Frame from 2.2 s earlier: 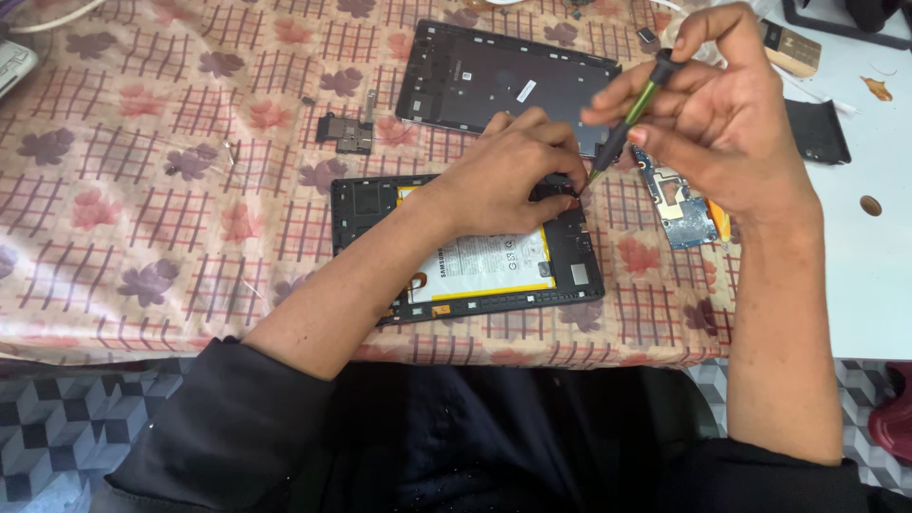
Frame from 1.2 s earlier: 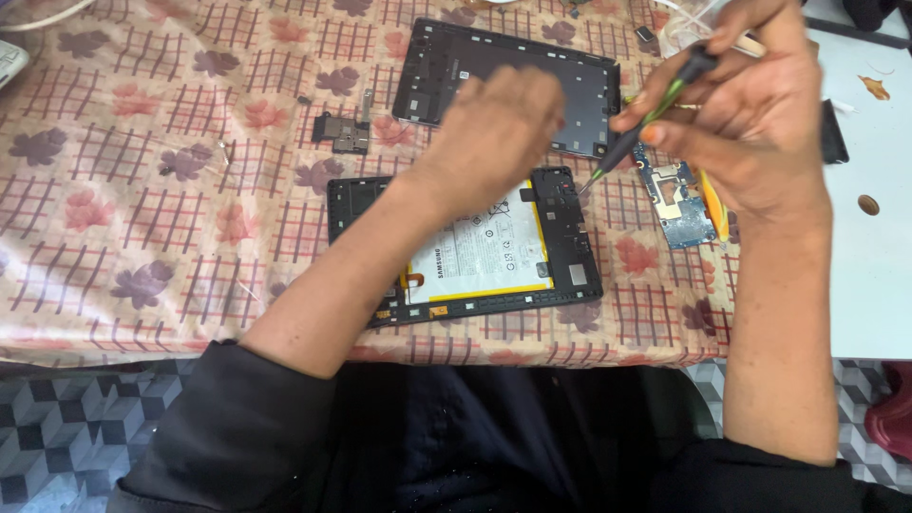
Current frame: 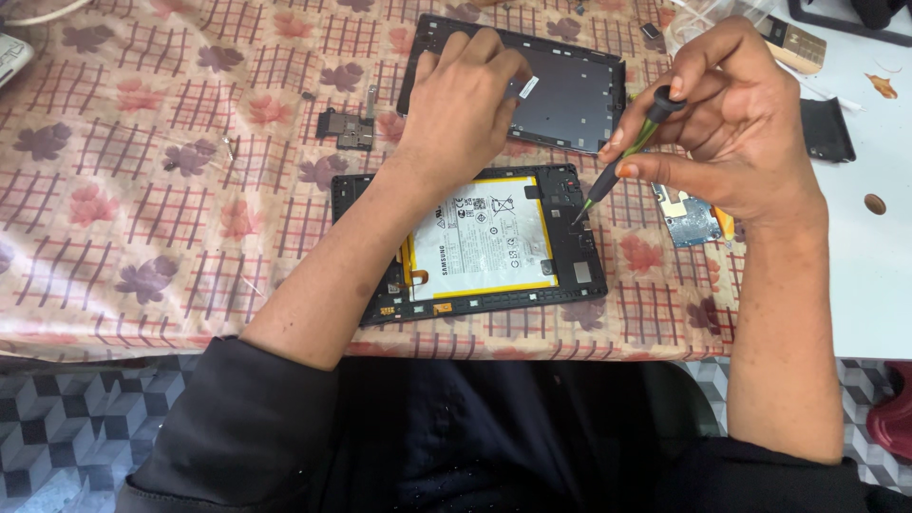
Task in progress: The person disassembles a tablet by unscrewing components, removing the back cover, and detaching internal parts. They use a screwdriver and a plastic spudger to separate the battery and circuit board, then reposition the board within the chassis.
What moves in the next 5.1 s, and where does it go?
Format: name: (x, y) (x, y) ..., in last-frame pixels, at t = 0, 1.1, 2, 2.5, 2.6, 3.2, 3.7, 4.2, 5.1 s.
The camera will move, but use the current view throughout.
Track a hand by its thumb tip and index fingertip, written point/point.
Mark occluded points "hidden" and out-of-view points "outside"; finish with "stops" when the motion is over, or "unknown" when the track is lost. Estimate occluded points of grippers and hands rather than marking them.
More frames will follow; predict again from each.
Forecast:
left hand: (504, 103)/(520, 79) (509, 117)/(529, 102) (555, 209)/(559, 189) (551, 208)/(560, 192) (551, 208)/(560, 192) (553, 207)/(563, 193) (564, 225)/(572, 213) (564, 227)/(575, 215) (565, 236)/(570, 221)
right hand: (630, 157)/(688, 86) (621, 159)/(684, 91) (632, 161)/(681, 92) (617, 166)/(658, 90) (623, 186)/(664, 98) (616, 172)/(662, 88) (624, 152)/(677, 79) (631, 165)/(674, 98) (626, 172)/(669, 94)

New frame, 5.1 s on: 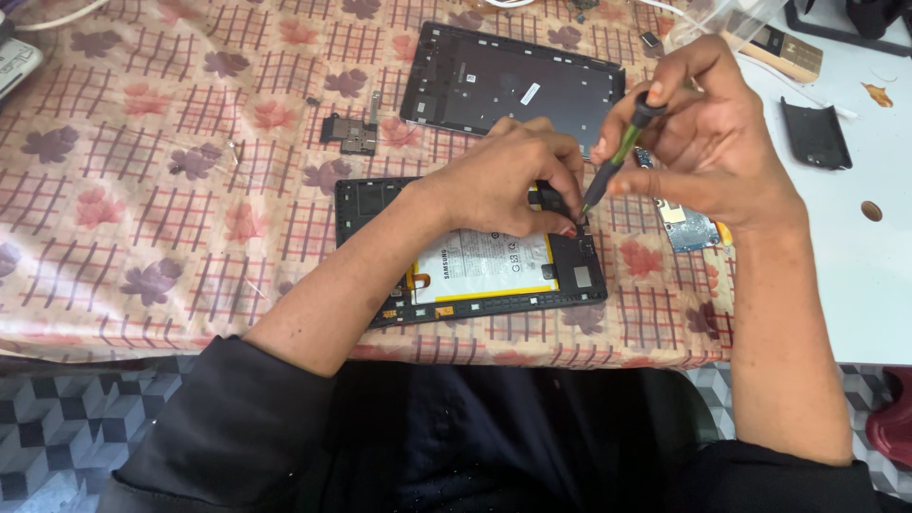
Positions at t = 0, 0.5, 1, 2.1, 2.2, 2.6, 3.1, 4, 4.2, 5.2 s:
black and green screwdriver: (618, 154) (696, 110) (635, 183) (611, 240) (608, 239) (601, 231) (606, 241) (607, 245) (623, 259) (613, 229)
left hand: (565, 241)/(569, 225) (574, 218)/(568, 210) (518, 86)/(523, 77) (556, 237)/(556, 211) (556, 237)/(557, 211) (555, 238)/(558, 212) (553, 237)/(561, 204) (553, 238)/(559, 214) (552, 263)/(560, 244) (552, 307)/(559, 276)
right hand: (624, 178)/(667, 102) (691, 120)/(764, 24) (646, 198)/(681, 134) (639, 246)/(662, 191) (632, 254)/(655, 188) (626, 248)/(644, 181) (628, 275)/(647, 209) (628, 271)/(644, 219) (647, 273)/(670, 237) (625, 247)/(657, 182)

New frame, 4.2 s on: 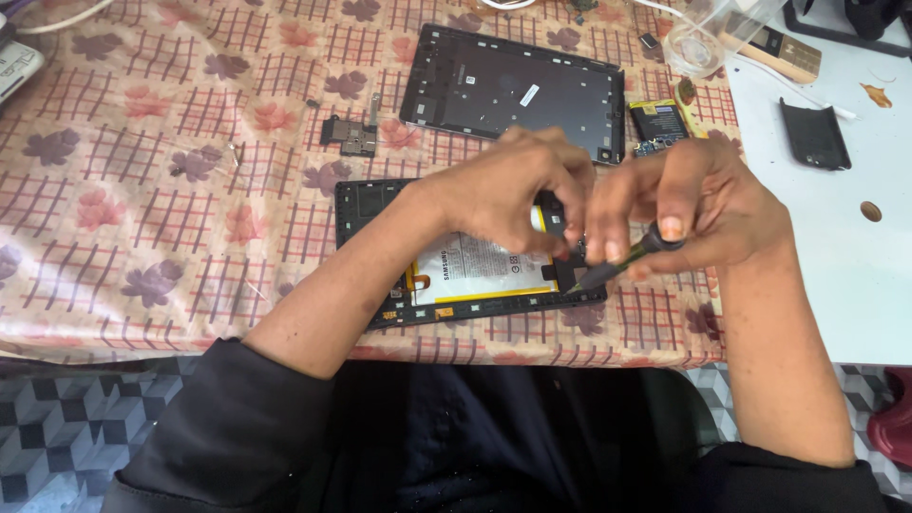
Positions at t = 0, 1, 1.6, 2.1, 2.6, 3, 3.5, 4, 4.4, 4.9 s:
black and green screwdriver: (624, 259) (614, 229) (656, 158) (669, 224) (655, 239) (651, 241) (643, 257) (661, 250) (649, 238) (649, 232)
left hand: (554, 263)/(562, 244) (553, 307)/(561, 276) (548, 312)/(555, 289) (576, 197)/(573, 195) (508, 93)/(501, 74) (527, 123)/(528, 107) (556, 170)/(557, 157) (570, 235)/(582, 215) (560, 278)/(587, 258) (563, 286)/(585, 268)
right hand: (648, 273)/(671, 238) (626, 248)/(658, 183) (664, 164)/(724, 74) (697, 229)/(736, 180) (677, 239)/(716, 197) (672, 245)/(708, 203) (666, 269)/(680, 237) (682, 274)/(710, 219) (670, 241)/(693, 188) (662, 243)/(688, 179)

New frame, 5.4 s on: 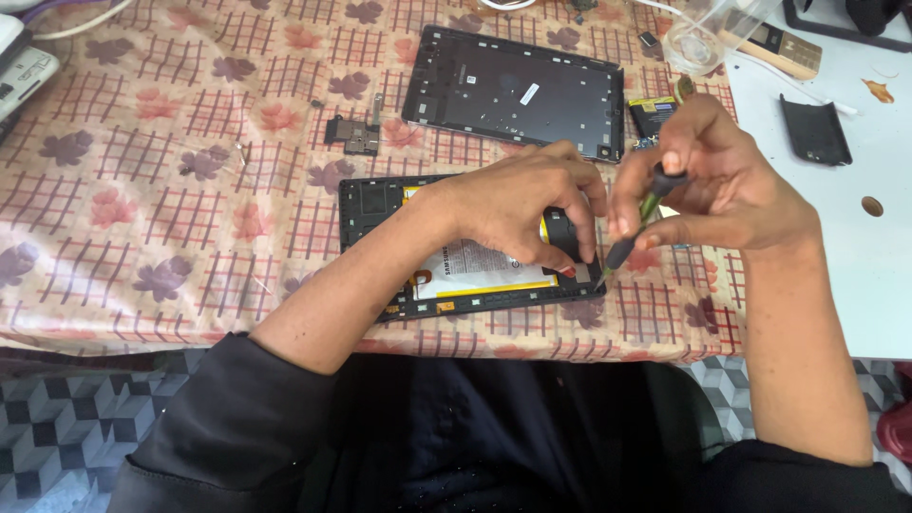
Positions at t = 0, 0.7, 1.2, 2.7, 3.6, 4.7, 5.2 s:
black and green screwdriver: (637, 225) (631, 234) (635, 225) (622, 147) (602, 148) (647, 146) (639, 138)
left hand: (561, 283)/(584, 265) (560, 283)/(585, 265) (581, 306)/(587, 285) (521, 166)/(530, 167) (526, 165)/(522, 166) (557, 288)/(599, 228) (549, 318)/(584, 240)
right hand: (646, 235)/(669, 166) (654, 255)/(671, 189) (658, 232)/(680, 171) (586, 146)/(577, 100) (578, 147)/(567, 101) (639, 93)/(622, 91) (623, 105)/(602, 103)

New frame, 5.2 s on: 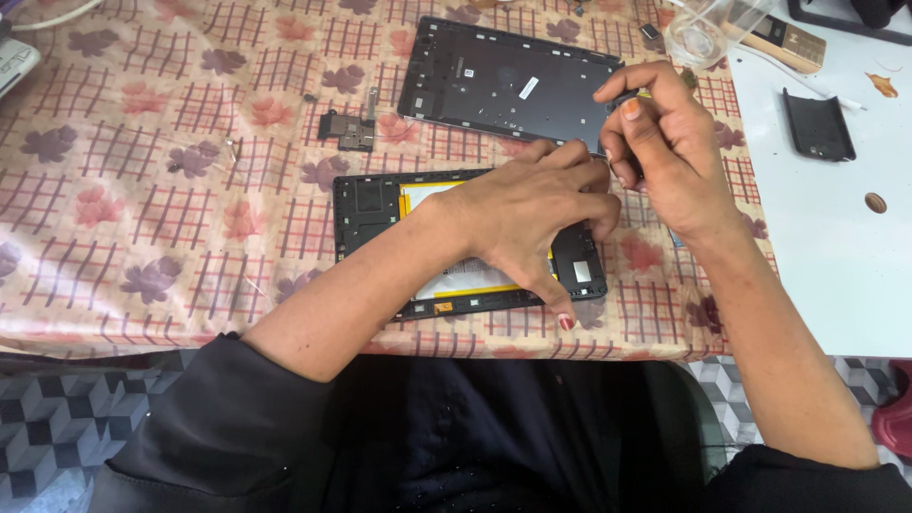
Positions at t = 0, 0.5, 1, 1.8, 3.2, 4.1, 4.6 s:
black and green screwdriver: (644, 135) (642, 135) (647, 131) (617, 155) (620, 191) (649, 179) (643, 189)
left hand: (550, 320)/(586, 240) (553, 329)/(583, 244) (552, 329)/(580, 230) (591, 225)/(600, 31) (551, 201)/(557, 192) (535, 200)/(556, 204) (535, 198)/(551, 202)
right hand: (628, 101)/(606, 99) (623, 104)/(602, 102) (633, 99)/(614, 97) (562, 178)/(602, 118) (579, 224)/(583, 206) (597, 222)/(593, 206) (595, 236)/(605, 216)

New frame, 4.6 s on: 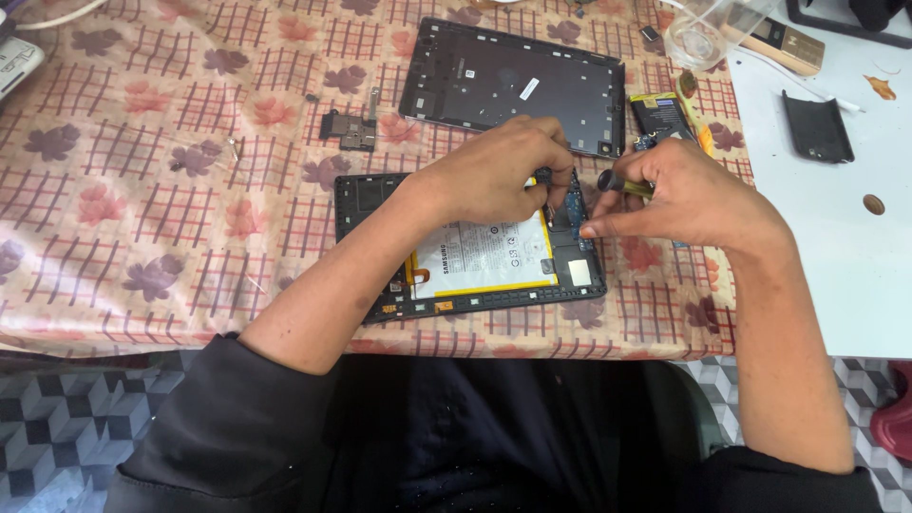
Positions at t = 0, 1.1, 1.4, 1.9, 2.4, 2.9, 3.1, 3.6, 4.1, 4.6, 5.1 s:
black and green screwdriver: (641, 190) (664, 158) (661, 160) (660, 162) (663, 164) (658, 170) (659, 174) (654, 176) (669, 165) (663, 154) (734, 149)
small blue circuit board: (574, 215) (583, 222) (582, 226) hidden hidden hidden hidden hidden hidden (596, 155) (670, 150)
left hand: (534, 198)/(550, 202) (572, 222)/(574, 224) (576, 219)/(573, 220) (576, 259)/(582, 221) (584, 249)/(579, 219) (585, 244)/(561, 233) (581, 247)/(571, 232) (600, 236)/(593, 225) (577, 221)/(575, 216) (584, 162)/(572, 143) (556, 274)/(593, 163)
right hand: (594, 236)/(604, 215) (602, 196)/(605, 159) (606, 195)/(603, 158) (611, 198)/(603, 158) (623, 211)/(608, 162) (611, 227)/(600, 166) (612, 231)/(598, 167) (618, 229)/(587, 171) (614, 216)/(605, 170) (605, 171)/(609, 154) (682, 143)/(714, 141)

